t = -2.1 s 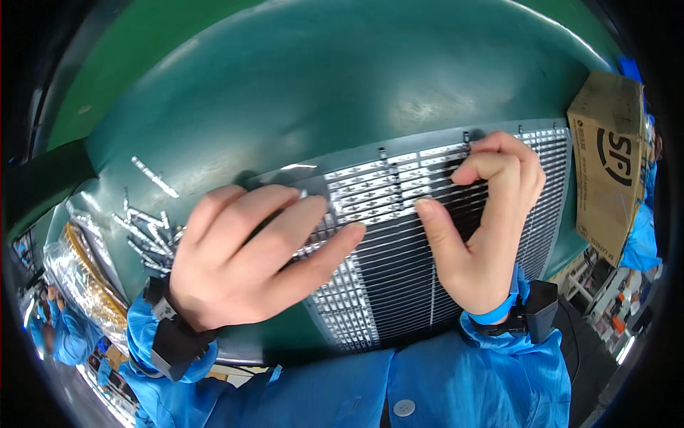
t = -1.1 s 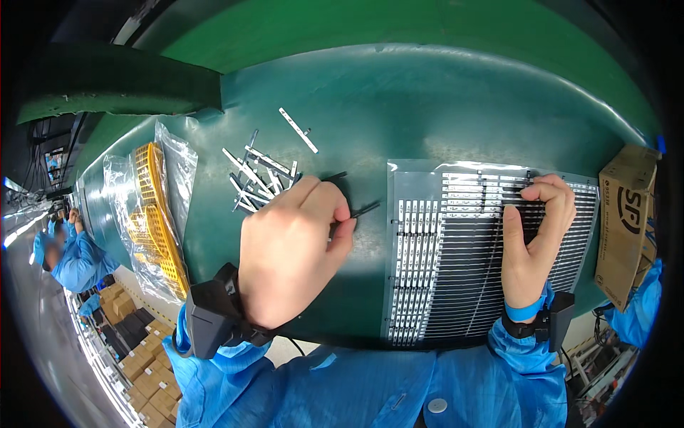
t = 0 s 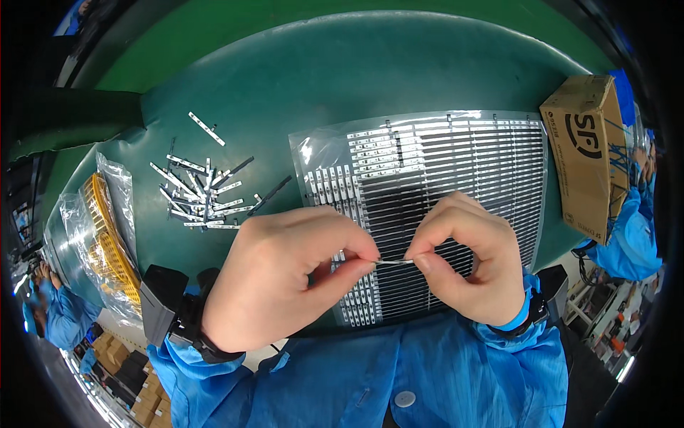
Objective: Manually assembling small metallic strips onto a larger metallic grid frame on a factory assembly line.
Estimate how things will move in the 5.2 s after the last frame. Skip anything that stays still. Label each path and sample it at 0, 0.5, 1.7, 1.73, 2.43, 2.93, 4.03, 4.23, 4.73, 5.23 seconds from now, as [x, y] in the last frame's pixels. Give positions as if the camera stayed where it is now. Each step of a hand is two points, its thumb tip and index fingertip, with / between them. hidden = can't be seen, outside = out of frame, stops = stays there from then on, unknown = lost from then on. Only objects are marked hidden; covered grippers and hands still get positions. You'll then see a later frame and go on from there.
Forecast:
thin white LED strip: [395, 261] hidden [423, 240] [419, 239] [421, 199] [401, 196] [394, 188] stops
left hand: [357, 264]/[363, 257] [371, 300]/[387, 298] [368, 249]/[394, 204] [371, 251]/[395, 206] [323, 213]/[348, 197] [327, 220]/[354, 202] [328, 219]/[353, 203] [327, 217]/[354, 204] [324, 214]/[352, 204] [333, 222]/[353, 203]
right hand: [420, 259]/[420, 254] [430, 249]/[436, 244] [463, 234]/[473, 218] [446, 240]/[456, 223] [450, 200]/[458, 197] [438, 211]/[445, 202] [433, 204]/[443, 200] [433, 206]/[442, 201] [429, 202]/[441, 196] [433, 202]/[438, 192]

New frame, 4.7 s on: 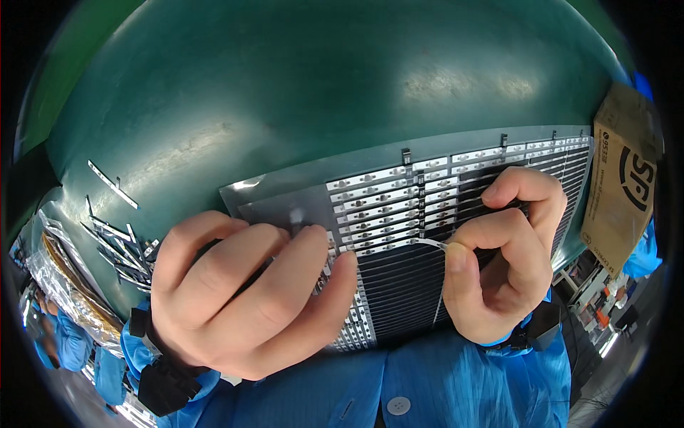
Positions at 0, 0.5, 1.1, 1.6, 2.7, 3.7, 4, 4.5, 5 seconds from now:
thin white LED strip: [112, 185] [112, 185] [112, 185] [112, 185] hidden [412, 399] [405, 403] hidden hidden
left hand: [298, 268]/[337, 264] [313, 281]/[338, 263] [299, 258]/[351, 247] [307, 278]/[354, 248] [132, 174]/[122, 169] [361, 391]/[365, 404] [365, 389]/[393, 388] [379, 404]/[397, 413] [358, 401]/[374, 416]
right hand: [447, 251]/[463, 241] [449, 242]/[460, 235] [446, 232]/[452, 223] [444, 208]/[459, 207] [456, 183]/[485, 183] [443, 366]/[448, 378] [431, 374]/[434, 386] [438, 362]/[443, 374] [645, 278]/[645, 283]

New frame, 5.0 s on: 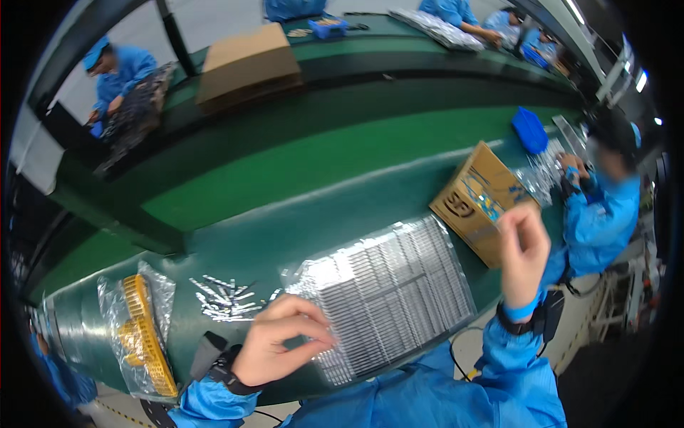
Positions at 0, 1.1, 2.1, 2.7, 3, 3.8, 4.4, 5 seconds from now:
thin white LED strip: hidden [347, 319] [335, 284] [332, 285] [333, 285] [336, 288] stops
left hand: [325, 347]/[329, 341] [330, 330]/[331, 285] [303, 311]/[317, 300] [307, 315]/[319, 301] stops
right hand: [497, 227]/[502, 227] [366, 318]/[367, 313] [373, 291]/[372, 285] [371, 297]/[372, 288] [371, 297]/[371, 287] [362, 293]/[371, 287] stops

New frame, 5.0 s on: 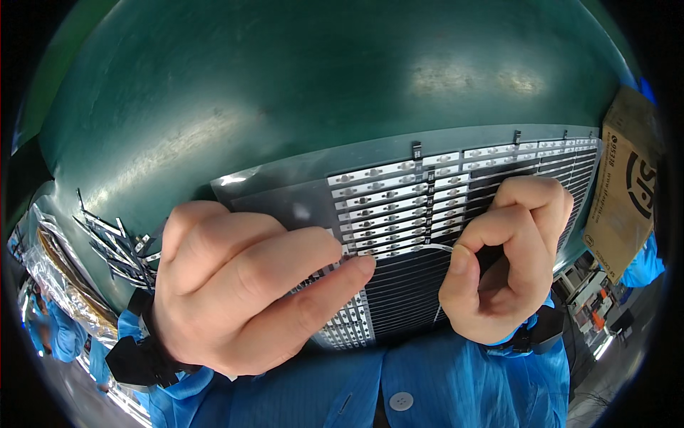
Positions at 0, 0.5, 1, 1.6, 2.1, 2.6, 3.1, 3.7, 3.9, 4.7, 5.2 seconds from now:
thin white LED strip: [405, 249] [403, 250] [408, 234] hidden hidden hidden hidden hidden hidden hidden hidden
thin white LED strip with dark back: [212, 290] [212, 290] [212, 290] [212, 290] [212, 290] [229, 222] [334, 358] outside [427, 416] [451, 389] [427, 308]
left hand: [321, 317]/[349, 263] [320, 313]/[351, 261] [295, 284]/[342, 248] outside outside [218, 228]/[205, 226] [230, 305]/[226, 322] outside [419, 427]/outside [416, 391]/[426, 390] [385, 318]/[396, 310]
right hand: [448, 254]/[470, 244] [449, 243]/[470, 235] [458, 219]/[476, 218] [468, 179]/[503, 176] [473, 170]/[504, 162] [458, 175]/[495, 164] [482, 213]/[519, 211] [423, 407]/[413, 405] [445, 396]/[448, 398] [472, 372]/[476, 377] [453, 294]/[457, 298]

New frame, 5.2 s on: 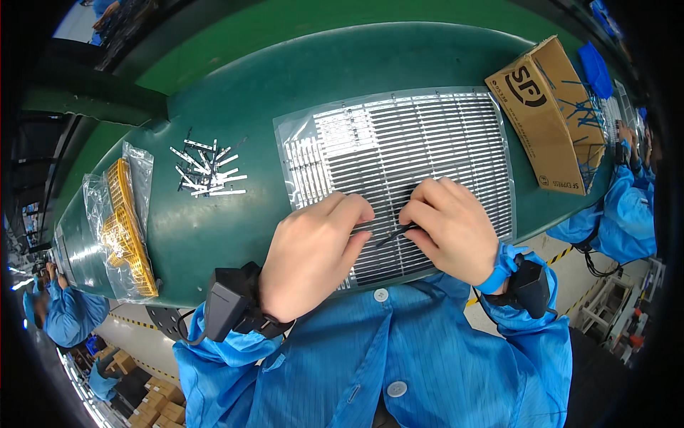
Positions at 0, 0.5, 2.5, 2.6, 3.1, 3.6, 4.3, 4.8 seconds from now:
thin white LED strip with dark back: [393, 235] [381, 221] [399, 264] [399, 263] [383, 261] [365, 258] hidden hidden
left hand: [358, 237]/[362, 218] [355, 233]/[362, 215] [386, 281]/[391, 269] [387, 281]/[392, 269] [370, 287]/[378, 278] [356, 257]/[363, 246] [369, 242]/[382, 196] [379, 239]/[388, 188]
right hand: [417, 231]/[414, 221] [414, 233]/[413, 227] [409, 258]/[408, 253] [409, 257]/[408, 252] [441, 210]/[445, 205] [593, 133]/[597, 134] [601, 127]/[605, 129] [503, 175]/[514, 170]

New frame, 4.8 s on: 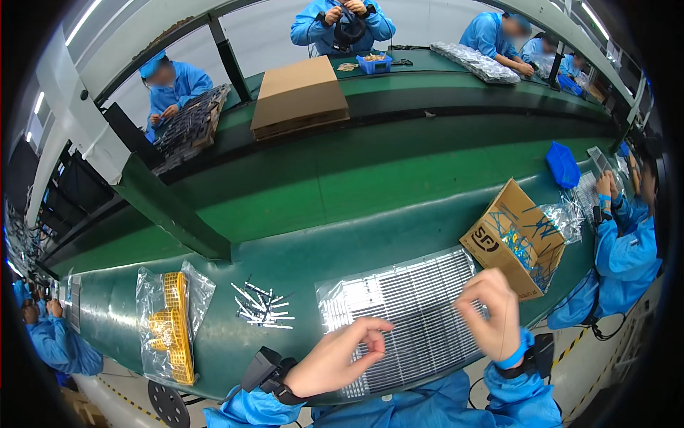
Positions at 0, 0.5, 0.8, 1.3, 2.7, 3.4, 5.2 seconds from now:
thin white LED strip with dark back: hidden [379, 334] [380, 335] [377, 328] [377, 320] stops
left hand: [383, 356]/[388, 326] [359, 340]/[363, 305] [360, 339]/[366, 299] [342, 335]/[350, 296] [338, 331]/[351, 322] [336, 328]/[350, 321] [339, 327]/[361, 321]
right hand: [458, 308]/[463, 303] [408, 321]/[411, 321] [394, 332]/[397, 328] [396, 329]/[397, 324] [397, 325]/[400, 316] [392, 318]/[401, 315] [393, 319]/[395, 309]

